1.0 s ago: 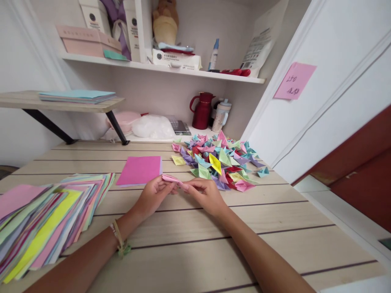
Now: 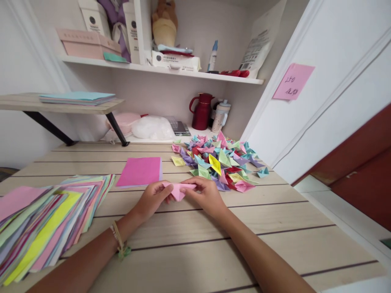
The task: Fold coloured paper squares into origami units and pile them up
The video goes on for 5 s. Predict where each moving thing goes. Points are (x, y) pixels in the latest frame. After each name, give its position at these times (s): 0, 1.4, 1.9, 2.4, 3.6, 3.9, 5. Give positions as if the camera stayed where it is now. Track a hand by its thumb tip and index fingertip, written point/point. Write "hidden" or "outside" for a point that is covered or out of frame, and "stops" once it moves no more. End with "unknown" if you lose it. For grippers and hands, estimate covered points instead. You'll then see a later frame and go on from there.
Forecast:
left hand: (174, 186)/(175, 195) (177, 190)/(179, 188) (178, 192)/(174, 185) (172, 190)/(174, 186) (174, 194)/(174, 183) (178, 195)/(178, 194) (175, 190)/(175, 190)
right hand: (184, 190)/(182, 185) (187, 188)/(183, 188) (186, 189)/(184, 189) (187, 190)/(182, 188) (184, 196)/(179, 196) (186, 190)/(178, 187) (185, 190)/(184, 189)

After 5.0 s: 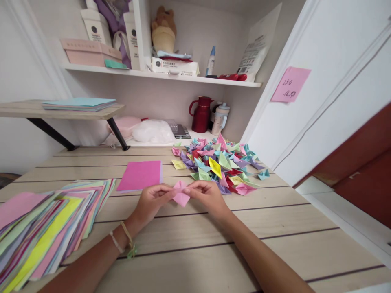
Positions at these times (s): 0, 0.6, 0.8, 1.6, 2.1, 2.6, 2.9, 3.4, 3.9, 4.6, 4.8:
left hand: (176, 194)/(175, 194) (178, 198)/(176, 184) (177, 197)/(175, 188) (177, 195)/(177, 186) (177, 194)/(178, 190) (174, 192)/(178, 190) (175, 191)/(177, 186) (179, 197)/(181, 196) (178, 195)/(180, 201) (176, 194)/(179, 200) (174, 192)/(176, 195)
right hand: (186, 194)/(185, 193) (182, 200)/(180, 186) (183, 197)/(179, 186) (185, 193)/(189, 180) (186, 193)/(185, 194) (185, 192)/(179, 188) (188, 195)/(180, 188) (185, 194)/(178, 187) (183, 195)/(179, 195) (183, 197)/(181, 197) (185, 195)/(182, 195)

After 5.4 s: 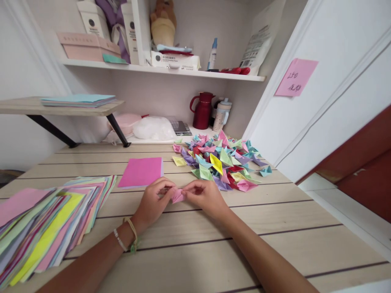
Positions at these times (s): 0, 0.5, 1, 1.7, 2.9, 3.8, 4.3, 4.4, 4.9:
light pink origami paper: (178, 195) (176, 192) (178, 202) (180, 194) (187, 170) (238, 153) stops
magenta origami paper: (141, 172) (141, 172) (141, 172) (141, 172) (140, 170) (151, 167) (184, 171) (189, 167) (178, 173)
left hand: (175, 189)/(177, 192) (173, 187)/(175, 189) (176, 190)/(177, 193) (182, 198)/(181, 189) (165, 183)/(159, 168) (156, 174)/(156, 174) (174, 190)/(160, 166) (169, 182)/(153, 163) (178, 193)/(177, 179)
right hand: (185, 194)/(182, 193) (183, 193)/(179, 186) (184, 203)/(183, 204) (185, 194)/(182, 194) (200, 178)/(195, 176) (227, 162)/(230, 151) (193, 179)/(193, 184) (198, 173)/(196, 177) (188, 186)/(195, 161)

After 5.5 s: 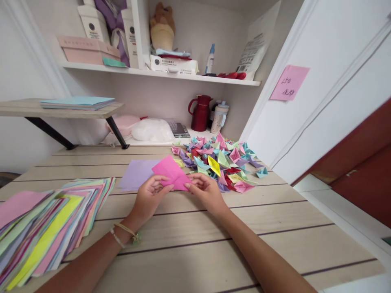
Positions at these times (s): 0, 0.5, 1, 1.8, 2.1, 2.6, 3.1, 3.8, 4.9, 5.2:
magenta origami paper: (171, 174) (175, 178) (178, 177) (178, 180) (180, 183) (181, 185) (181, 197) (181, 192) (176, 186) (179, 191)
left hand: (172, 187)/(168, 180) (174, 186)/(177, 187) (176, 194)/(175, 181) (174, 185)/(174, 187) (173, 187)/(174, 189) (174, 188)/(175, 190) (174, 186)/(176, 182) (174, 189)/(175, 187) (173, 187)/(175, 189) (173, 186)/(173, 192)
right hand: (187, 186)/(185, 179) (186, 189)/(184, 183) (187, 187)/(186, 190) (188, 185)/(183, 187) (186, 188)/(187, 190) (189, 185)/(189, 190) (190, 190)/(180, 183) (189, 185)/(189, 191) (183, 193)/(178, 191) (187, 185)/(185, 200)

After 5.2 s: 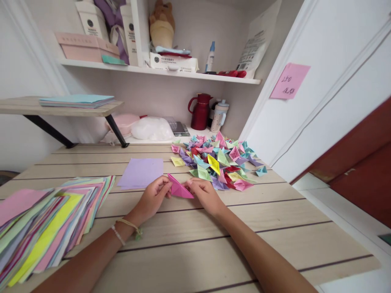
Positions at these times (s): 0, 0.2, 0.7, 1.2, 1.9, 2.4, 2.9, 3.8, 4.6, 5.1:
magenta origami paper: (178, 189) (179, 190) (180, 194) (180, 186) (179, 188) (179, 191) (181, 191) (175, 188) (179, 190) (177, 197)
left hand: (173, 184)/(173, 190) (173, 184)/(173, 191) (175, 188)/(177, 187) (175, 191)/(173, 184) (172, 185)/(171, 178) (177, 192)/(179, 183) (174, 188)/(175, 190) (175, 189)/(177, 190) (178, 191)/(177, 184) (178, 194)/(181, 194)
right hand: (187, 183)/(185, 198) (185, 189)/(181, 192) (185, 196)/(179, 190) (193, 187)/(184, 177) (183, 189)/(178, 189) (185, 190)/(178, 187) (187, 185)/(184, 189) (184, 190)/(178, 191) (187, 190)/(182, 188) (182, 192)/(178, 192)

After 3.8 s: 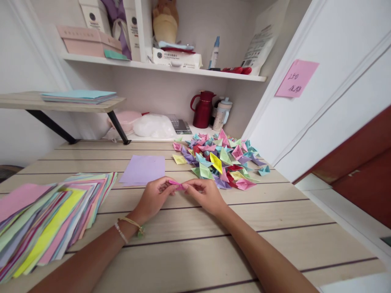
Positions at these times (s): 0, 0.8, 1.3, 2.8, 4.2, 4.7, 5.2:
magenta origami paper: (177, 186) (181, 188) (179, 195) (175, 180) hidden hidden hidden
lavender paper square: (144, 169) (144, 169) (144, 169) (144, 169) (150, 170) (184, 170) (180, 175)
left hand: (177, 187)/(179, 187) (180, 188)/(179, 181) (180, 191)/(183, 192) (175, 183)/(174, 177) (159, 176)/(162, 175) (173, 187)/(159, 165) (170, 185)/(170, 182)
right hand: (186, 187)/(180, 189) (189, 188)/(184, 185) (184, 190)/(179, 189) (181, 190)/(181, 180) (197, 182)/(199, 161) (195, 181)/(194, 171) (192, 186)/(192, 181)

